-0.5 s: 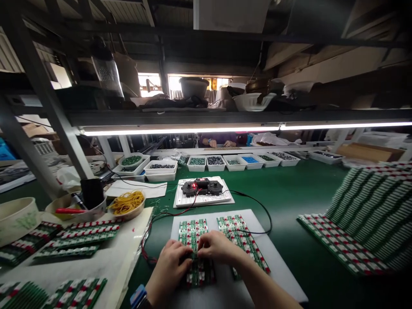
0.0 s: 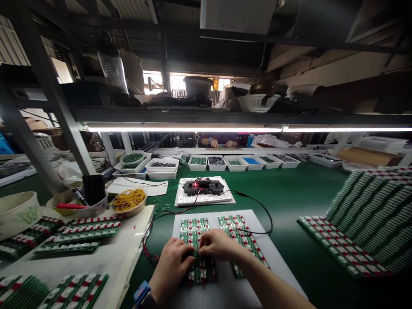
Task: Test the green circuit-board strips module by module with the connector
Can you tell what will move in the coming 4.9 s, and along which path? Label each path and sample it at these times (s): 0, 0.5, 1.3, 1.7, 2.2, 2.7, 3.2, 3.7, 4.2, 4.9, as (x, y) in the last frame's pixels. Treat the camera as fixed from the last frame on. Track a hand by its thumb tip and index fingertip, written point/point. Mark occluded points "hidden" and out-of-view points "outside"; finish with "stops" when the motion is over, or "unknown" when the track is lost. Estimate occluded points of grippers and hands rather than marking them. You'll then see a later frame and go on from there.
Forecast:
test connector with red and black wires: (194, 252) (194, 250) (195, 258) (195, 261) (195, 261) (194, 260) (194, 260) (195, 261) (195, 260) (195, 269)
test plug with black cable: (199, 251) (200, 248) (201, 257) (201, 259) (200, 259) (199, 258) (200, 259) (200, 259) (200, 259) (201, 268)
left hand: (191, 256)/(196, 251) (192, 253)/(196, 248) (192, 264)/(198, 257) (190, 266)/(197, 260) (190, 266)/(197, 262) (190, 267)/(195, 265) (189, 267)/(196, 261) (190, 265)/(197, 262) (190, 266)/(194, 262) (191, 280)/(197, 275)
right hand: (201, 253)/(199, 252) (202, 248)/(199, 250) (204, 256)/(201, 258) (204, 258)/(201, 259) (204, 259)/(202, 261) (200, 257)/(201, 261) (203, 260)/(200, 261) (204, 258)/(201, 261) (203, 261)/(200, 260) (205, 273)/(204, 273)

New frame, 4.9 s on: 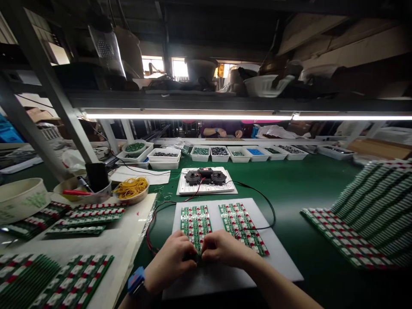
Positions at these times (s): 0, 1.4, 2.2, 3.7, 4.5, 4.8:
test connector with red and black wires: (196, 255) (196, 256) (193, 253) (184, 259) stops
test plug with black cable: (202, 255) (201, 256) (200, 251) (190, 258) stops
left hand: (192, 265)/(197, 261) (190, 269)/(196, 264) (188, 264)/(195, 259) (180, 265)/(185, 261) (177, 268)/(184, 257) (177, 266)/(182, 262)
right hand: (205, 260)/(204, 260) (205, 259)/(199, 257) (202, 252)/(198, 253) (192, 259)/(190, 260) (191, 258)/(189, 260) (188, 255)/(188, 258)

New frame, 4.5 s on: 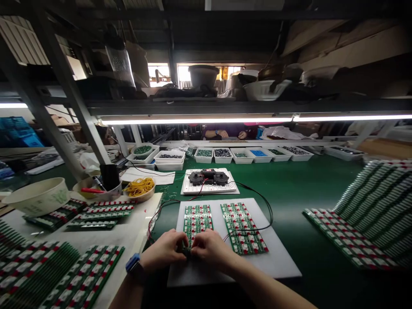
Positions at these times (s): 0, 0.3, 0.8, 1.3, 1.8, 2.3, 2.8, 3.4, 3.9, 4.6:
test connector with red and black wires: (186, 251) (186, 250) (184, 252) (188, 253) (189, 254) (189, 242) stops
test plug with black cable: (191, 251) (191, 249) (189, 252) (193, 252) (194, 253) (194, 241) stops
left hand: (182, 259)/(188, 250) (181, 257)/(186, 254) (181, 260)/(187, 251) (178, 264)/(191, 254) (180, 264)/(193, 255) (184, 248)/(192, 243) stops
right hand: (194, 251)/(192, 252) (191, 248)/(192, 251) (189, 251)/(190, 251) (195, 254)/(193, 253) (197, 251)/(195, 254) (196, 241)/(194, 244) (196, 241)/(195, 243) (196, 239)/(195, 245) (190, 239)/(194, 241) (195, 241)/(194, 243)

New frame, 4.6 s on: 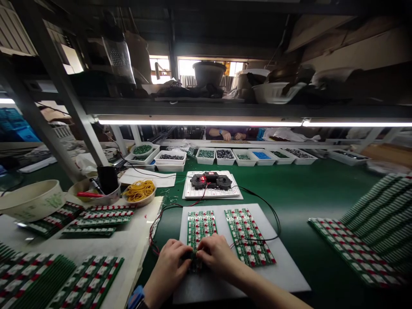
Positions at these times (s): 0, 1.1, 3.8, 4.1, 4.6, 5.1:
test connector with red and black wires: (192, 254) (190, 244) (184, 248) (192, 246) (193, 237) (192, 238)
test plug with black cable: (197, 253) (196, 243) (196, 244) (197, 245) (197, 236) (196, 237)
left hand: (187, 261)/(194, 252) (189, 247)/(193, 240) (179, 257)/(182, 255) (189, 251)/(194, 243) (189, 242)/(194, 236) (189, 242)/(194, 237)
right hand: (198, 252)/(197, 254) (198, 241)/(197, 245) (197, 242)/(196, 245) (198, 244)/(196, 245) (198, 236)/(196, 239) (199, 235)/(197, 240)

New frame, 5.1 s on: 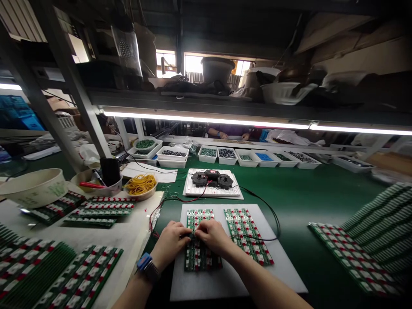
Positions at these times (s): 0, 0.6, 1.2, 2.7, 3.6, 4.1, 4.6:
test connector with red and black wires: (191, 234) (190, 234) (190, 233) (191, 225) stops
test plug with black cable: (196, 233) (194, 233) (195, 231) (197, 224) stops
left hand: (189, 237)/(193, 233) (188, 238)/(193, 236) (188, 238)/(193, 234) (188, 228)/(193, 222) (188, 229)/(193, 227) stops
right hand: (198, 232)/(196, 236) (191, 230)/(196, 234) (195, 230)/(196, 234) (197, 223)/(195, 226) (193, 221)/(195, 226) (194, 221)/(196, 226) (196, 223)/(195, 226)

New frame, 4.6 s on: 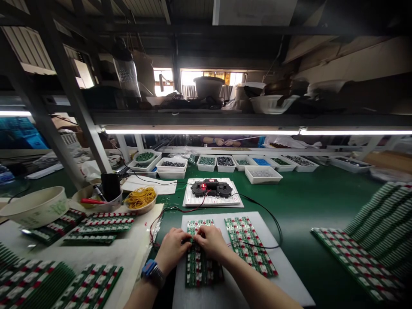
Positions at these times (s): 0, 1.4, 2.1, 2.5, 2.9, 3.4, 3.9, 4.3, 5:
test connector with red and black wires: (191, 239) (192, 233) (191, 233) (191, 233) (192, 234) (191, 229) stops
test plug with black cable: (196, 238) (197, 231) (195, 231) (196, 231) (196, 232) (196, 227) stops
left hand: (189, 244)/(192, 240) (189, 236)/(193, 232) (188, 237)/(193, 235) (189, 237)/(193, 235) (189, 236)/(193, 233) (189, 232)/(193, 227) (189, 230)/(193, 226) (189, 230)/(192, 227) (189, 231)/(192, 229)
right hand: (196, 236)/(196, 239) (198, 229)/(196, 233) (194, 227)/(196, 232) (196, 227)/(196, 233) (197, 229)/(195, 232) (197, 227)/(195, 230) (198, 225)/(195, 227) (198, 223)/(195, 227) (195, 222)/(196, 226)

